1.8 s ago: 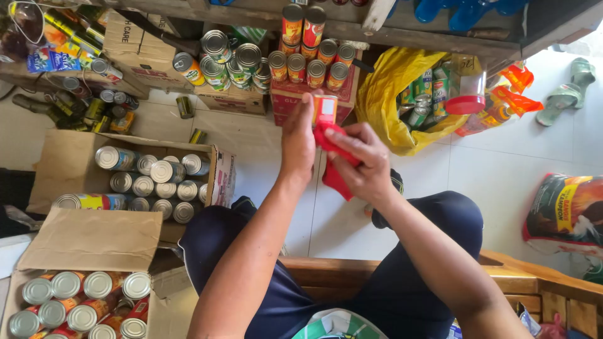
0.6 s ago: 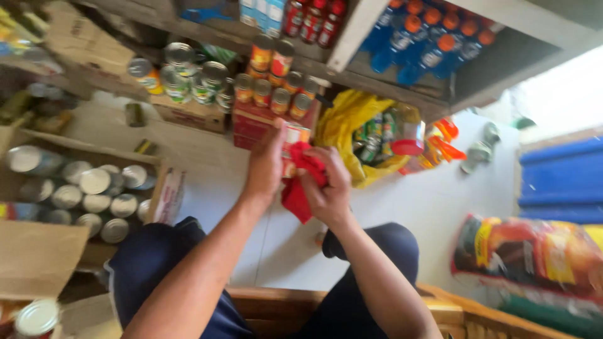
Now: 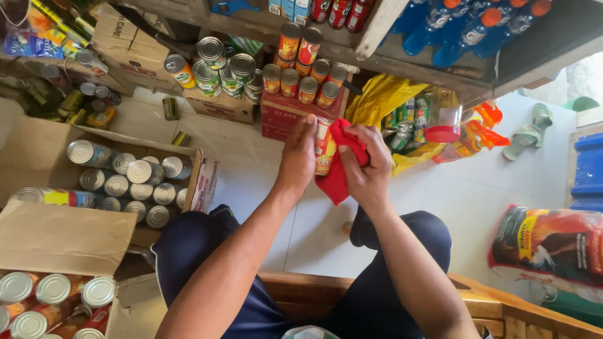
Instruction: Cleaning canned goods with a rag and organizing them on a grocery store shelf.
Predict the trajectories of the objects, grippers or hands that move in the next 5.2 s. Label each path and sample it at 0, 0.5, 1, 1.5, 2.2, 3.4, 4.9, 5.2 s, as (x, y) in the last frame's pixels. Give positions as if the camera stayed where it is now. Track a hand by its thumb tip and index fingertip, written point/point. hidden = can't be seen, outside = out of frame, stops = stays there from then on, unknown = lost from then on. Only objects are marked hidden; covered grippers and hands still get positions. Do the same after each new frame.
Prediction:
red rag: (341, 165) (339, 168) (336, 166) (332, 167) (331, 169) (342, 165) (341, 168) (327, 180)
left hand: (313, 122)/(325, 124) (312, 120)/(327, 123) (311, 113)/(325, 123) (309, 110)/(320, 118) (295, 109)/(314, 118) (304, 116)/(328, 130) (308, 113)/(329, 128) (301, 111)/(318, 127)
right hand: (340, 143)/(344, 129) (341, 143)/(342, 130) (337, 143)/(337, 127) (331, 151)/(330, 133) (331, 148)/(330, 130) (343, 146)/(348, 125) (341, 144)/(343, 126) (321, 168)/(321, 149)

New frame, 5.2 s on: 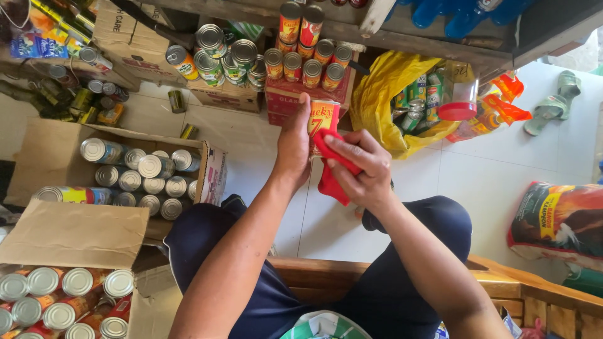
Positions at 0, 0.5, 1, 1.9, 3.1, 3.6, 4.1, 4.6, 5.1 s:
red rag: (333, 169) (333, 171) (335, 170) (347, 157) (380, 142) (355, 145) (349, 149) (355, 150) (354, 151)
tall orange Lucky 7 can: (323, 125) (323, 125) (325, 126) (332, 128) (342, 122) (335, 125) stops
left hand: (302, 96)/(322, 111) (303, 98)/(319, 111) (305, 97)/(324, 103) (305, 96)/(331, 102) (359, 144)/(342, 91) (339, 141)/(352, 101) (335, 145)/(353, 105) (329, 146)/(345, 105) (325, 147)/(344, 104)
right hand: (326, 157)/(325, 137) (326, 162)/(323, 142) (329, 154)/(327, 135) (341, 139)/(336, 120) (384, 114)/(387, 95) (353, 131)/(349, 112) (348, 134)/(342, 114) (353, 137)/(344, 116) (352, 139)/(342, 119)

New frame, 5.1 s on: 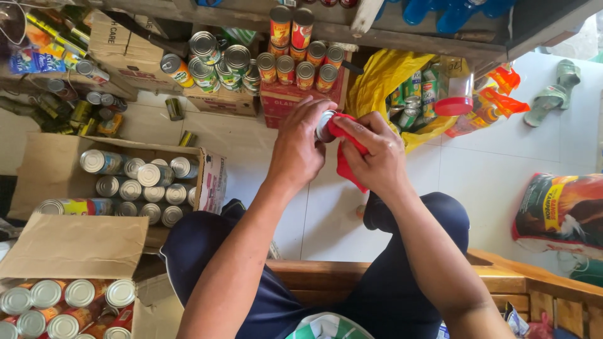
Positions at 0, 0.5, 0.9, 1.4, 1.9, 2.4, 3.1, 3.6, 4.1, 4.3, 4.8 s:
red rag: (348, 151) (345, 156) (342, 169) (344, 170) (361, 154) (347, 144) (354, 146) (347, 152) (359, 148) (371, 148) (340, 176)
right hand: (345, 139)/(334, 119) (344, 138)/(336, 120) (333, 152)/(324, 138) (332, 150)/(323, 136) (363, 133)/(355, 120) (347, 138)/(337, 122) (347, 143)/(343, 131) (338, 136)/(338, 124) (358, 124)/(359, 114) (367, 123)/(365, 115) (329, 152)/(326, 135)

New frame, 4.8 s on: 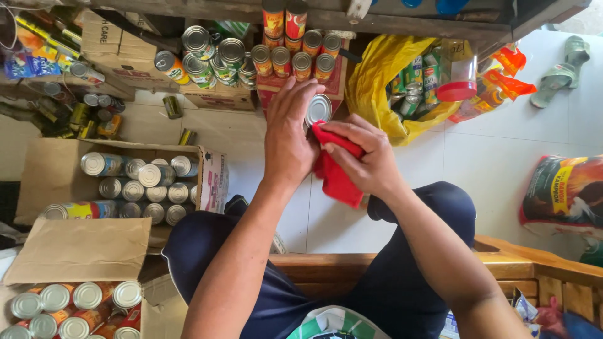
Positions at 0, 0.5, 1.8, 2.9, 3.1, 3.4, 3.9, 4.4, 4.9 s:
red rag: (337, 169) (340, 158) (337, 161) (351, 156) (346, 156) (326, 160) (336, 153) (339, 155) (333, 160)
tall orange Lucky 7 can: (318, 111) (316, 112) (316, 113) (302, 99) (292, 100) (296, 105) (308, 111) stops
left hand: (317, 136)/(324, 87) (313, 130)/(325, 89) (303, 132)/(324, 88) (328, 108)/(292, 74) (276, 81)/(265, 79) (271, 79)/(271, 85) (295, 90)/(289, 95) stops
right hand: (325, 145)/(321, 128) (332, 135)/(326, 114) (332, 137)/(326, 114) (343, 128)/(341, 114) (341, 131)/(337, 114) (317, 150)/(313, 131) (328, 135)/(324, 116) (328, 136)/(330, 122) (321, 146)/(323, 132)

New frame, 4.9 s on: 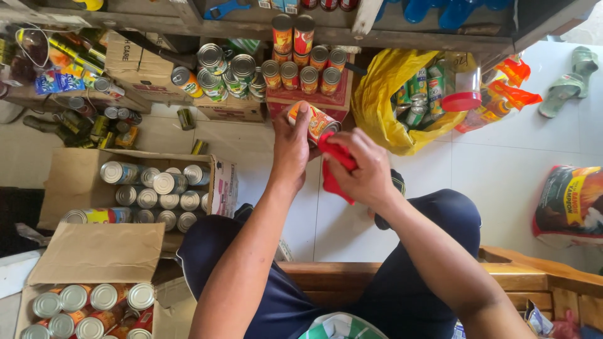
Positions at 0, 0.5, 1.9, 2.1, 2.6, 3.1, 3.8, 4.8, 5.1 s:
red rag: (336, 167) (339, 165) (483, 233) (471, 247) (425, 203) (378, 190) (426, 241) (371, 240) (369, 240)
tall orange Lucky 7 can: (315, 122) (312, 124) (299, 106) (253, 135) (220, 209) (211, 242) (260, 230) (345, 89) (340, 88)
left hand: (305, 101)/(297, 107) (309, 103)/(296, 105) (295, 98)/(280, 80) (251, 131)/(232, 106) (231, 209)/(214, 187) (224, 239)/(196, 218) (276, 234)/(249, 206) (345, 104)/(345, 79) (335, 103)/(338, 81)
right hand: (325, 154)/(327, 140) (327, 153)/(327, 141) (555, 227)/(556, 214) (535, 241)/(525, 220) (473, 180)/(469, 165) (399, 152)/(401, 146) (460, 211)/(461, 197) (358, 214)/(356, 208) (357, 215)/(355, 211)

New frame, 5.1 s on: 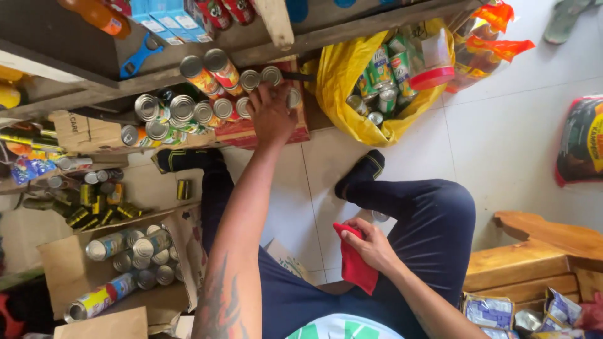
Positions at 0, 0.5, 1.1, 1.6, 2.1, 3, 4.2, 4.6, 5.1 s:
red rag: (356, 260) (352, 257) (349, 261) (351, 262) (354, 255) (346, 257) (309, 237) (309, 228) (308, 234)
short orange-red can: outside outside outside outside outside (162, 325) (294, 205) stops
left hand: (293, 113)/(289, 89) (285, 156)/(264, 128) (246, 284)/(232, 269) outside outside outside/(134, 312) (282, 199)/(297, 193) (284, 197)/(295, 187) (277, 196)/(289, 186)
right hand: (339, 236)/(338, 229) (336, 233)/(336, 226) (322, 247)/(324, 236) (331, 246)/(334, 236) (334, 239)/(338, 229) (327, 241)/(330, 228) (299, 231)/(294, 213) (302, 218)/(292, 205) (299, 227)/(283, 216)

